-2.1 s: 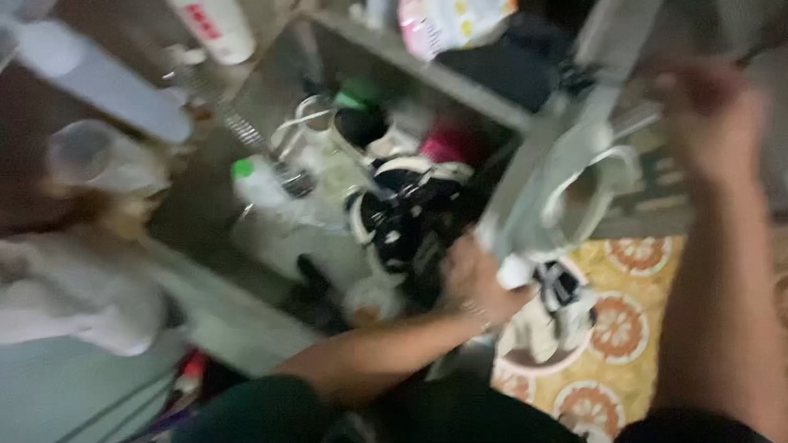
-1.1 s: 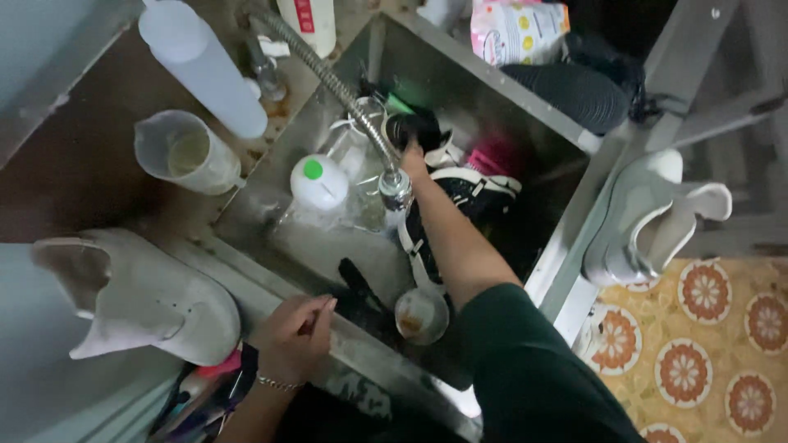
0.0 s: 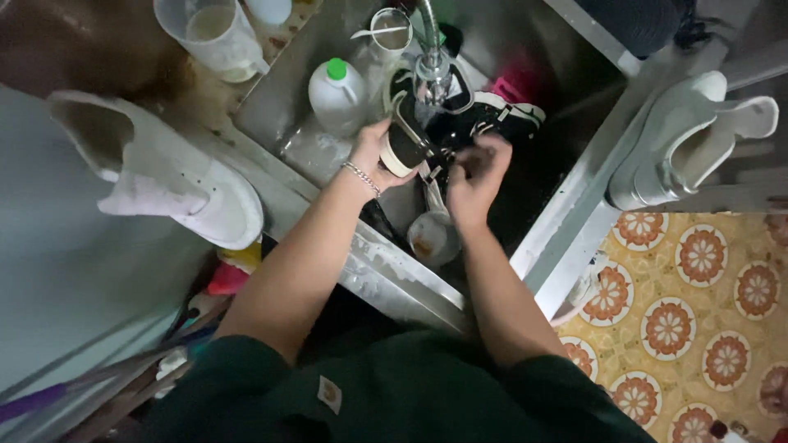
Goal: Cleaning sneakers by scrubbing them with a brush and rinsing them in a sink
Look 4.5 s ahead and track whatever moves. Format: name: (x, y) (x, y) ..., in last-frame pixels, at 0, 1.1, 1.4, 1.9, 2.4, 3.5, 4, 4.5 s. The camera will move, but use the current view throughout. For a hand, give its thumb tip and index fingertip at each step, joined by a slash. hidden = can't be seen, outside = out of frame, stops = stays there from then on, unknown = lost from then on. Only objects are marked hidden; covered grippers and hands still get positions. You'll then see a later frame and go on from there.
black and cream sneaker with brown swoosh: (416, 123) (378, 89) (367, 105) (365, 119) (386, 123) (374, 118) (391, 113) (382, 109)
black long-handled brush: (382, 224) (452, 231) (429, 225) (430, 232) (397, 159) (406, 177) hidden hidden
left hand: (394, 115)/(408, 133) (384, 134)/(348, 91) (356, 143)/(350, 110) (335, 123)/(370, 115) (370, 122)/(394, 124) (366, 112)/(388, 136) (372, 116)/(397, 131) (363, 106)/(382, 112)
right hand: (460, 165)/(483, 137) (480, 245)/(474, 241) (449, 225)/(453, 227) (456, 237)/(462, 244) (415, 154)/(416, 142) (413, 165)/(413, 168) (418, 155)/(409, 183) (423, 178)/(423, 176)

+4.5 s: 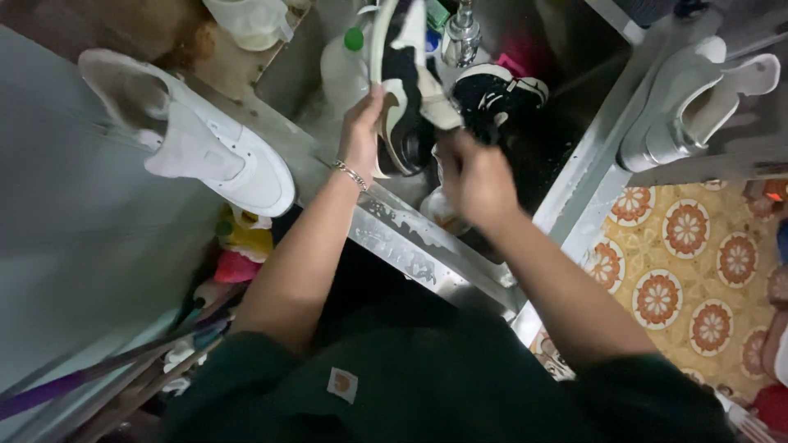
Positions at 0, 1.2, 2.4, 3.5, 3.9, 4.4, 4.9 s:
black and cream sneaker with brown swoosh: (406, 89) (428, 101) (396, 89) (398, 87) (411, 93) (387, 76) (406, 87)
black long-handled brush: hidden (463, 129) (430, 162) (429, 158) (443, 136) (416, 143) (429, 150)
left hand: (384, 88)/(400, 94) (401, 99)/(414, 115) (366, 89)/(384, 90) (373, 94)/(385, 103) (391, 97)/(410, 109) (364, 72)/(382, 75) (381, 92)/(392, 111)
right hand: (443, 158)/(442, 156) (493, 135)/(488, 132) (439, 170)/(431, 166) (428, 164)/(433, 173) (448, 119)/(442, 132) (422, 158)/(417, 169) (437, 140)/(427, 148)

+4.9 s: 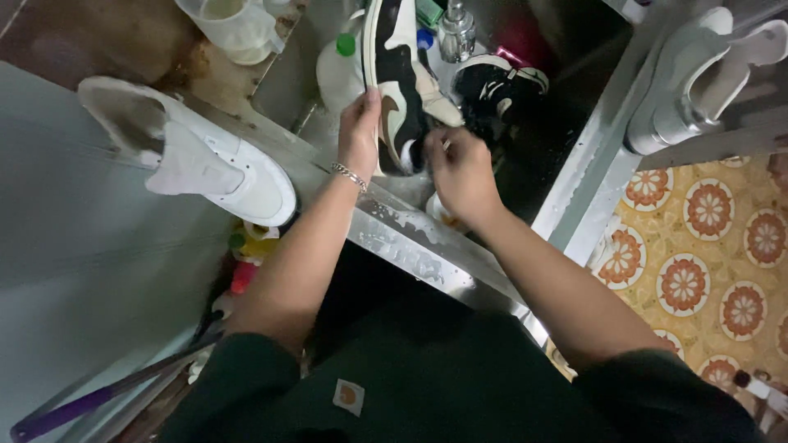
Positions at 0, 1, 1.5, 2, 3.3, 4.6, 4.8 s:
black and cream sneaker with brown swoosh: (400, 84) (376, 77) (418, 91) (397, 83) (417, 95) (399, 93) (413, 95)
black long-handled brush: (427, 145) (412, 145) (441, 136) (423, 126) (437, 150) (430, 161) (453, 135)
left hand: (376, 90)/(388, 109) (351, 74)/(365, 77) (395, 94)/(414, 115) (368, 88)/(399, 102) (393, 102)/(416, 124) (377, 96)/(390, 104) (391, 102)/(401, 114)
right hand: (435, 135)/(425, 144) (415, 154)/(410, 170) (438, 123)/(431, 126) (425, 142)/(421, 142) (450, 140)/(449, 154) (454, 194)/(451, 183) (472, 149)/(474, 149)

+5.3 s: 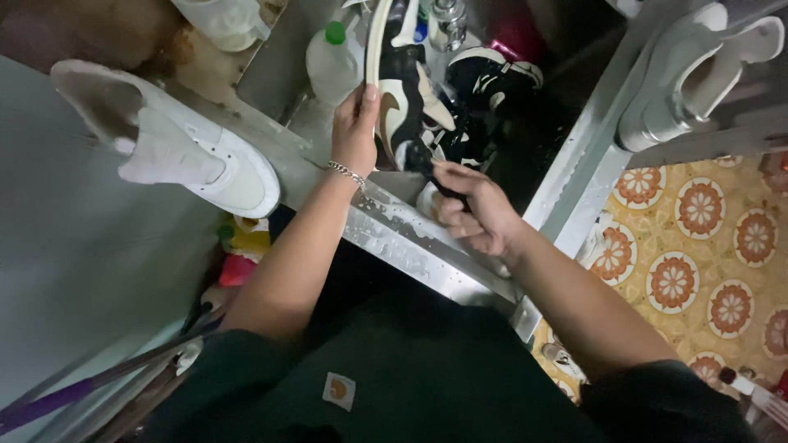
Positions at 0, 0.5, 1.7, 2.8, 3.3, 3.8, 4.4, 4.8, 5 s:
black and cream sneaker with brown swoosh: (400, 86) (375, 79) (409, 75) (444, 106) (439, 132) (401, 128) (434, 152) (441, 158) (448, 163)
black long-handled brush: (431, 170) (497, 161) (423, 142) (382, 151) stops
left hand: (373, 88)/(382, 85) (357, 74)/(377, 70) (408, 53)/(408, 71) unknown
right hand: (437, 170)/(427, 167) (511, 193)/(502, 175) (426, 145)/(435, 141) (432, 135)/(432, 117) (449, 136)/(435, 150) (438, 194)/(432, 187) (429, 202)/(427, 189) (429, 212)/(429, 196) (432, 214)/(434, 197)

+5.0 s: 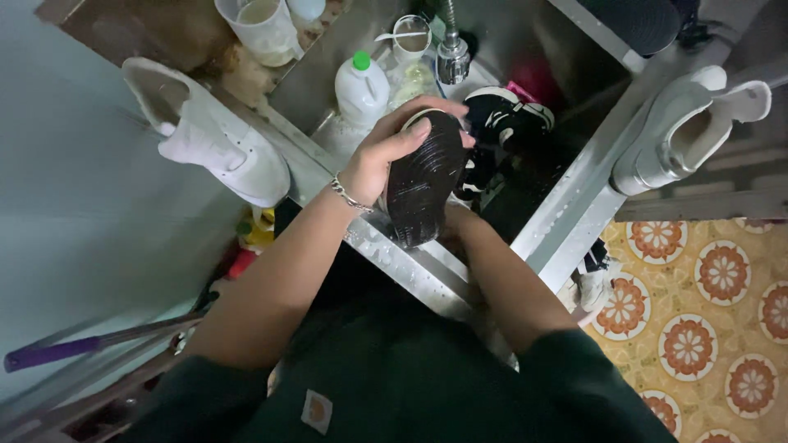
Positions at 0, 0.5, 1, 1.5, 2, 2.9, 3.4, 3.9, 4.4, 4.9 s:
black and cream sneaker with brown swoosh: (422, 178) (446, 183) (443, 178) (435, 185) (434, 188) (439, 176) (443, 182) (376, 211) (364, 235) (369, 253)
orange scrub brush with white bristles: hidden (508, 189) (471, 170) (484, 158) (497, 148) (443, 216) (463, 194) (450, 218) (427, 241) (424, 246)
left hand: (433, 130)/(469, 121) (464, 103)/(484, 94) (456, 97)/(470, 123) (444, 112)/(457, 109) (443, 109)/(453, 111) (438, 106)/(447, 108) (454, 117)/(447, 137) (369, 204)/(352, 184) (368, 283)/(356, 246) (371, 295)/(364, 266)
right hand: (431, 237)/(435, 222) (490, 217)/(514, 178) (460, 188)/(483, 150) (472, 179)/(490, 145) (474, 170)/(495, 133) (437, 225)/(447, 201) (450, 210)/(467, 182) (440, 228)/(443, 208) (415, 256)/(422, 227) (424, 264)/(431, 239)

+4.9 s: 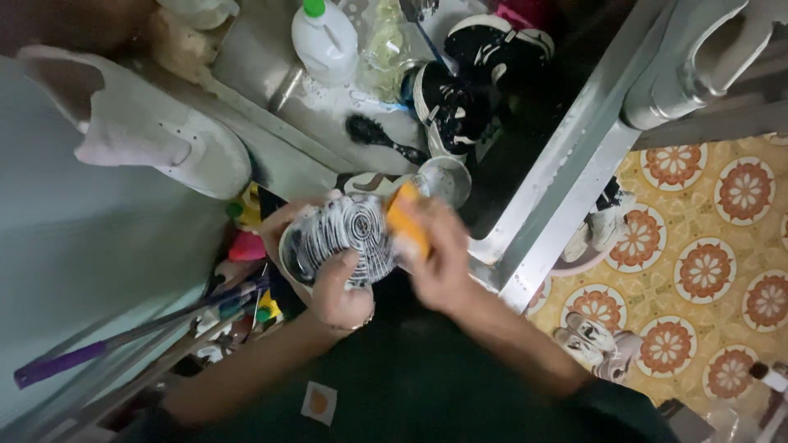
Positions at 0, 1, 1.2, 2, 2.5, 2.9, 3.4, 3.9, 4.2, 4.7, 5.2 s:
black and cream sneaker with brown swoosh: (351, 234) (367, 236) (369, 244) (373, 242) (394, 224) (389, 187) (392, 212) (365, 227) (373, 226) (404, 237) (402, 242)
orange scrub brush with white bristles: (408, 221) (440, 202) (423, 249) (430, 223) (452, 150) (478, 201) (484, 170) (471, 163) (462, 157) (407, 187) (408, 189)
left hand: (358, 279)/(348, 248) (352, 317)/(351, 309) (365, 322)/(363, 325) (364, 325)/(365, 323) (355, 291)/(346, 293) (394, 249)/(372, 213) (352, 246)/(378, 219) (379, 218)/(364, 210) (397, 169)/(382, 140) (422, 177)/(418, 176) (431, 187)/(414, 195)
right hand: (411, 240)/(417, 211) (443, 177)/(455, 194) (419, 208)/(439, 225) (443, 185)/(455, 199) (461, 128)/(440, 138) (443, 232)/(466, 196) (486, 169)/(483, 166) (423, 201)/(428, 195) (471, 179)/(462, 145) (432, 133)/(445, 154) (435, 136)/(443, 157)

